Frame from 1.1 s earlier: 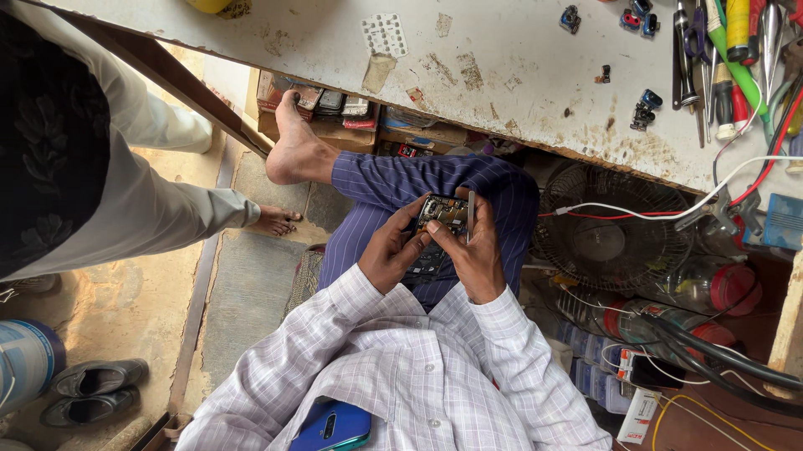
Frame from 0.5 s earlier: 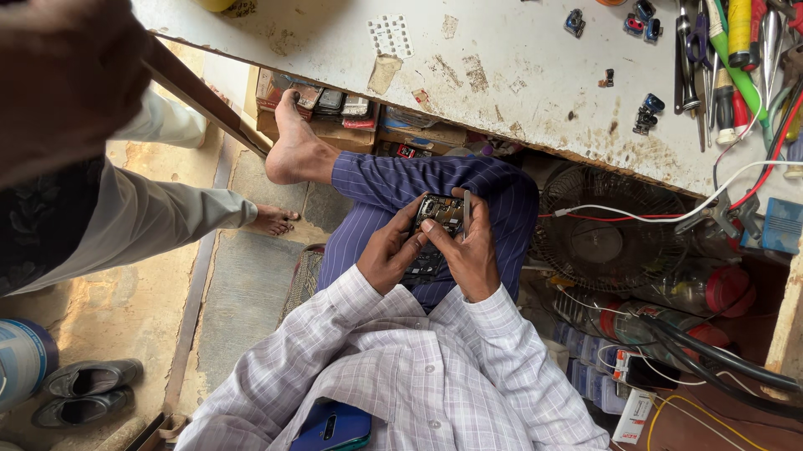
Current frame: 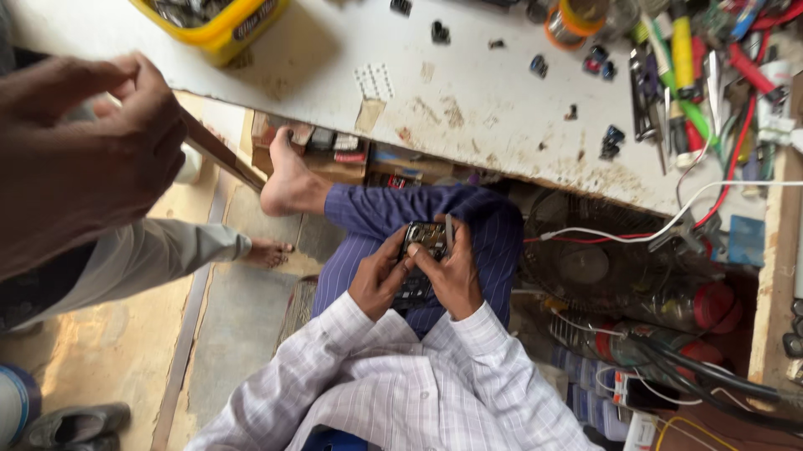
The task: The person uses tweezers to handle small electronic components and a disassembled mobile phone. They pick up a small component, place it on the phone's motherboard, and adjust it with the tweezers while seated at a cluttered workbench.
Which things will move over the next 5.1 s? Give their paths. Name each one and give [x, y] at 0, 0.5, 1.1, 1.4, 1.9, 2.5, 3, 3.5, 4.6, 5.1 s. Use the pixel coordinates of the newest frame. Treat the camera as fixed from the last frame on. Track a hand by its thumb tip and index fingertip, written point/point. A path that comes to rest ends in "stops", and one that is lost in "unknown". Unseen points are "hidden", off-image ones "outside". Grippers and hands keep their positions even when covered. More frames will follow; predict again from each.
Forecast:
metal tweezers: [449, 236] [478, 257] [476, 263] [474, 257] [470, 251] [468, 253] [473, 255] [488, 226] [511, 112] [511, 112]
left hand: [413, 258]/[413, 221] [411, 257]/[411, 220] [421, 265]/[416, 235] [421, 264]/[414, 235] [424, 264]/[415, 234] [426, 269]/[414, 235] [429, 270]/[419, 237] [418, 260]/[404, 228] [410, 250]/[388, 229] [381, 258]/[394, 183]
right hand: [412, 247]/[435, 216] [445, 265]/[458, 224] [440, 261]/[453, 234] [438, 258]/[452, 231] [437, 256]/[450, 230] [435, 255]/[453, 229] [440, 255]/[461, 226] [462, 242]/[481, 214] [410, 297]/[429, 244] [413, 320]/[420, 270]

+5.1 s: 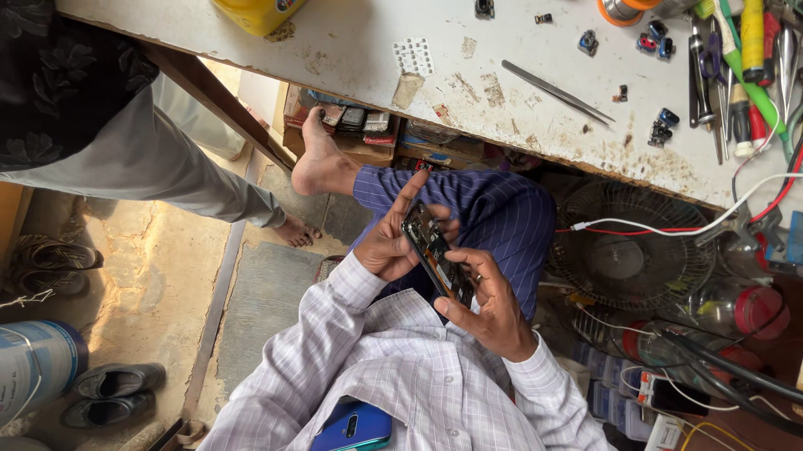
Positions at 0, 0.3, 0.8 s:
left hand: [412, 239]/[427, 165] [438, 237]/[440, 177] [446, 239]/[427, 192]
right hand: [440, 303]/[448, 254] [474, 289]/[449, 251] [484, 252]/[431, 250]

